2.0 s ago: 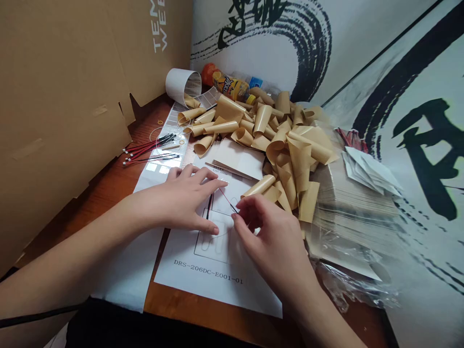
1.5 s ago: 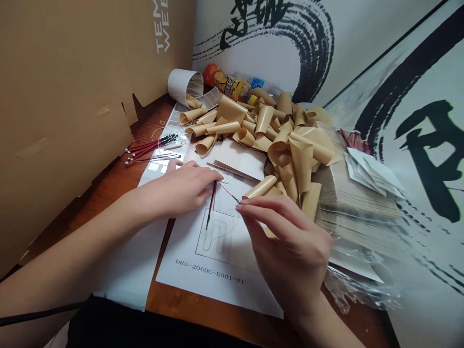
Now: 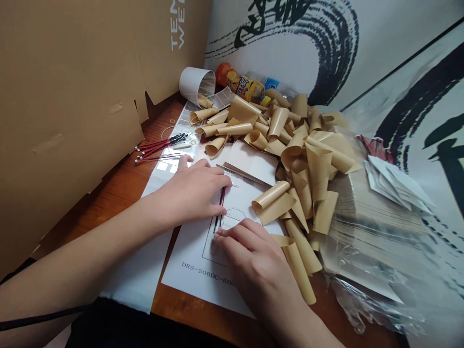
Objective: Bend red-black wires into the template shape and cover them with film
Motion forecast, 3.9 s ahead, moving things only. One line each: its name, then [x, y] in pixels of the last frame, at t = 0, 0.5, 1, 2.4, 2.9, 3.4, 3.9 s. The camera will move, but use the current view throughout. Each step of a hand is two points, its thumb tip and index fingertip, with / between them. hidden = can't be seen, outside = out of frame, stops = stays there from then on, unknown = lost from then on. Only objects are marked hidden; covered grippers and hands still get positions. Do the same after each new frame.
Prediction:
left hand: [226, 208]/[226, 194] [225, 213]/[225, 196] [224, 212]/[226, 193] [235, 223]/[225, 196] [237, 221]/[224, 198] [232, 217]/[225, 197] [219, 191]/[227, 192]
right hand: [226, 237]/[215, 248] [234, 229]/[228, 235] [221, 231]/[220, 238] [247, 226]/[240, 229] [245, 222]/[240, 228] [241, 226]/[236, 236] [240, 232]/[239, 247]

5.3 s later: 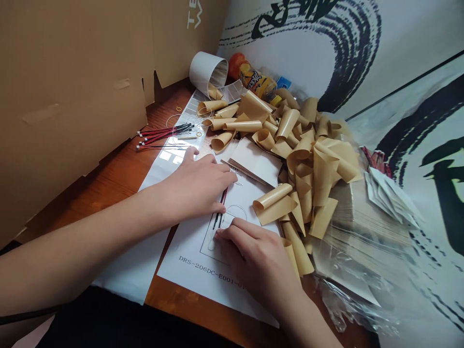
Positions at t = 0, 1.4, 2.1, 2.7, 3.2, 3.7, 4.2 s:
left hand: [224, 206]/[228, 190] [223, 231]/[233, 188] stops
right hand: [231, 233]/[220, 244] [231, 218]/[228, 225] [231, 214]/[228, 220] [229, 214]/[229, 221] [228, 213]/[229, 219] [228, 214]/[228, 222] [235, 223]/[229, 226]

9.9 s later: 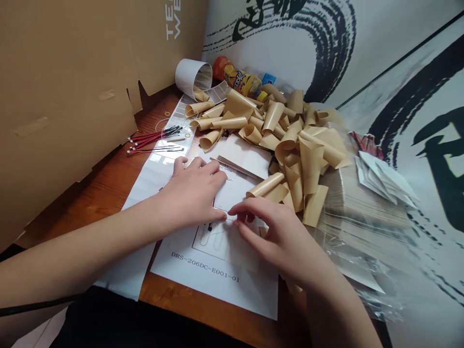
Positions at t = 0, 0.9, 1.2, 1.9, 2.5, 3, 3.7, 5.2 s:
right hand: [241, 221]/[229, 222] [234, 212]/[229, 220] [230, 213]/[230, 227] [231, 252]/[221, 251] [224, 255]/[215, 258] [221, 256]/[213, 258] [224, 256]/[216, 257] [218, 283]/[215, 285]

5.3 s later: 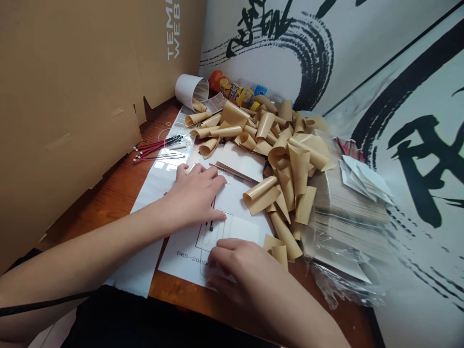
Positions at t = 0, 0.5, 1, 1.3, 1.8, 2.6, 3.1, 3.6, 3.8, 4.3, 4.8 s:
left hand: [226, 213]/[222, 188] [228, 202]/[223, 186] [226, 202]/[224, 185] [224, 216]/[226, 185] [215, 233]/[228, 192] [206, 237]/[226, 197] [208, 237]/[226, 197] [208, 239]/[227, 194] [210, 236]/[226, 195] [209, 237]/[227, 195] [211, 239]/[227, 197]
right hand: [218, 278]/[221, 285] [213, 273]/[220, 275] [219, 250]/[224, 260] [228, 233]/[229, 242] [226, 234]/[217, 238] [224, 236]/[214, 243] [227, 240]/[211, 249] [218, 234]/[216, 239] [220, 236]/[217, 242] [218, 236]/[217, 244] [218, 234]/[215, 241]

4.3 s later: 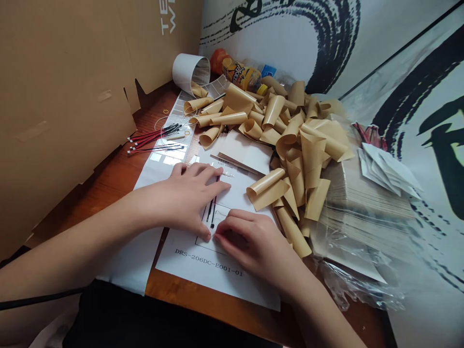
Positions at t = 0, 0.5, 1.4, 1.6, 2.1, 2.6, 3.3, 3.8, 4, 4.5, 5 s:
left hand: [209, 234]/[228, 189] [211, 237]/[229, 191] [210, 236]/[228, 189] [212, 237]/[228, 190] [216, 221]/[227, 188] [225, 228]/[231, 189] [226, 213]/[228, 187] [220, 214]/[228, 189] [222, 217]/[229, 191] stops
right hand: [219, 234]/[217, 242] [218, 232]/[215, 238] [220, 223]/[220, 230] [220, 221]/[219, 228] [224, 216]/[218, 220] [239, 200]/[236, 205] [223, 232]/[229, 243] [227, 223]/[227, 234] [226, 221]/[227, 231] stops

